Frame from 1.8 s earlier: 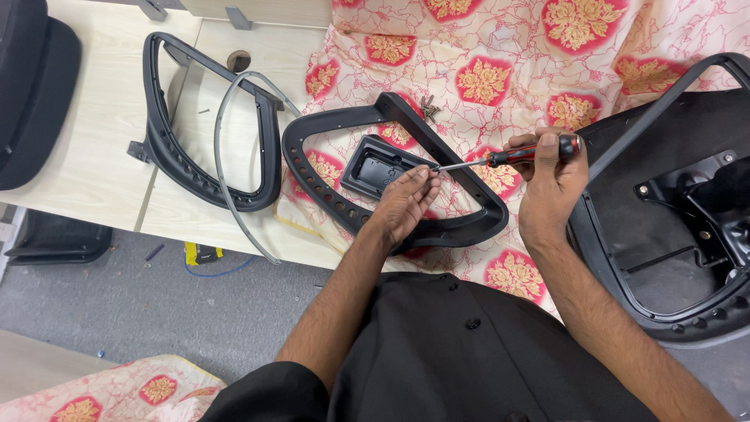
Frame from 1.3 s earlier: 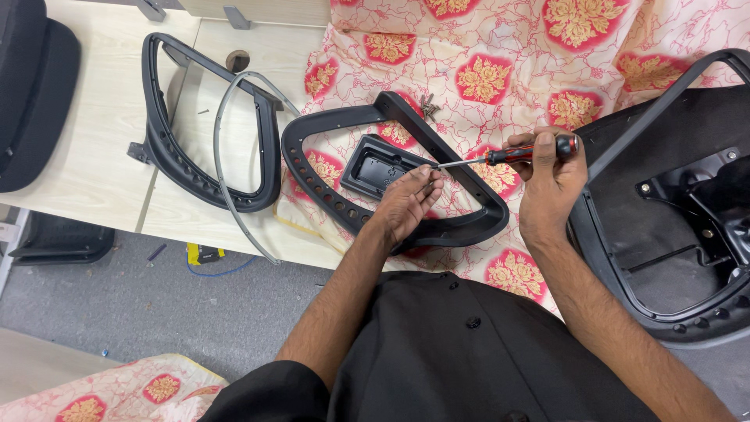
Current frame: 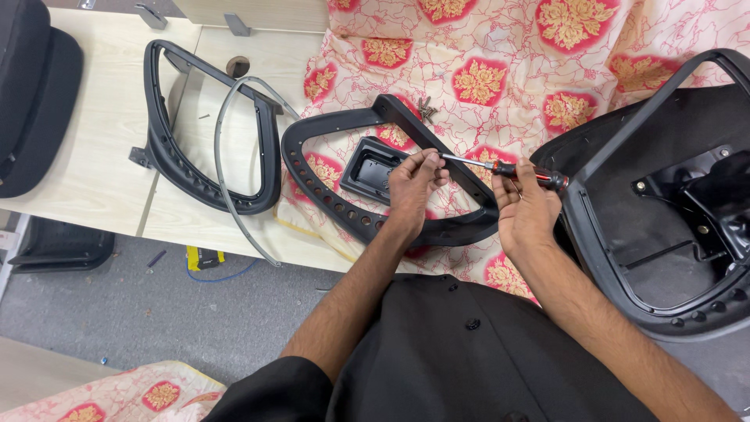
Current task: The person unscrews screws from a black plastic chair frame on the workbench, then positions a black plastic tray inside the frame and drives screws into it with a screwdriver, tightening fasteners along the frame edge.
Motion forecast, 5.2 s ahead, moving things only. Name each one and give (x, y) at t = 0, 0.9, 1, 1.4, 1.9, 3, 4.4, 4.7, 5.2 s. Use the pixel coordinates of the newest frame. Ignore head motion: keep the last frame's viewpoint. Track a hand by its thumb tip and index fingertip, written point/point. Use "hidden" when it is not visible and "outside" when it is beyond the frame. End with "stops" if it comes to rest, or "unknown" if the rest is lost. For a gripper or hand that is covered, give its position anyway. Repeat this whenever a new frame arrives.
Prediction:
red and black screwdriver: (506, 169) (527, 164) (532, 166) (505, 177) (497, 190) (495, 197) (483, 206) stops
small metal screw: (441, 156) (434, 177) hidden hidden hidden hidden hidden hidden hidden
left hand: (433, 155)/(438, 153) (431, 185)/(434, 179) (419, 192)/(422, 187) (434, 215)/(436, 212) (431, 218)/(435, 214) (442, 223)/(433, 225) (439, 223)/(439, 225) stops
right hand: (525, 163)/(521, 165) (549, 165)/(562, 152) (543, 167)/(568, 149) (508, 180)/(543, 148) (497, 192)/(525, 157) (491, 204)/(516, 167) (473, 211)/(503, 180) (480, 207)/(496, 173) (486, 208)/(502, 173)

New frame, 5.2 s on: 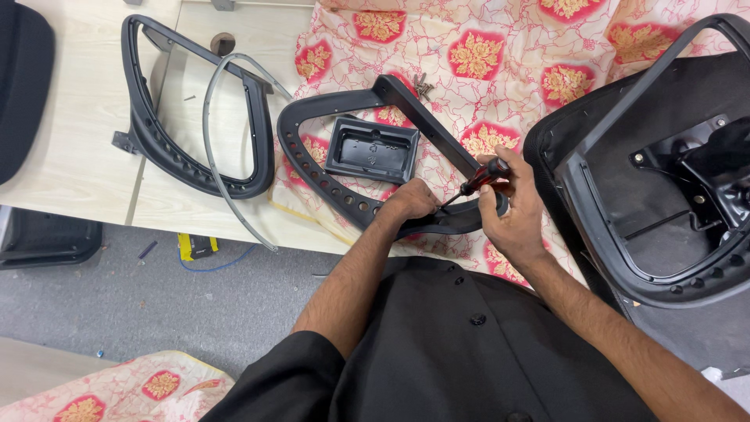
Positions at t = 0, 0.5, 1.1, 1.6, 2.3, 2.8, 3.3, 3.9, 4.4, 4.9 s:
red and black screwdriver: (475, 184) (471, 182) (470, 183) (466, 183) (468, 190) (466, 186) (464, 184) (460, 186) (464, 186) (455, 186)
right hand: (484, 189)/(500, 152) (481, 183)/(496, 152) (474, 178)/(499, 158) (473, 177)/(494, 158) (467, 182)/(491, 163) (465, 180)/(482, 160) (467, 186)/(479, 159) (468, 191)/(473, 161) (470, 187)/(484, 162) (457, 187)/(473, 163)

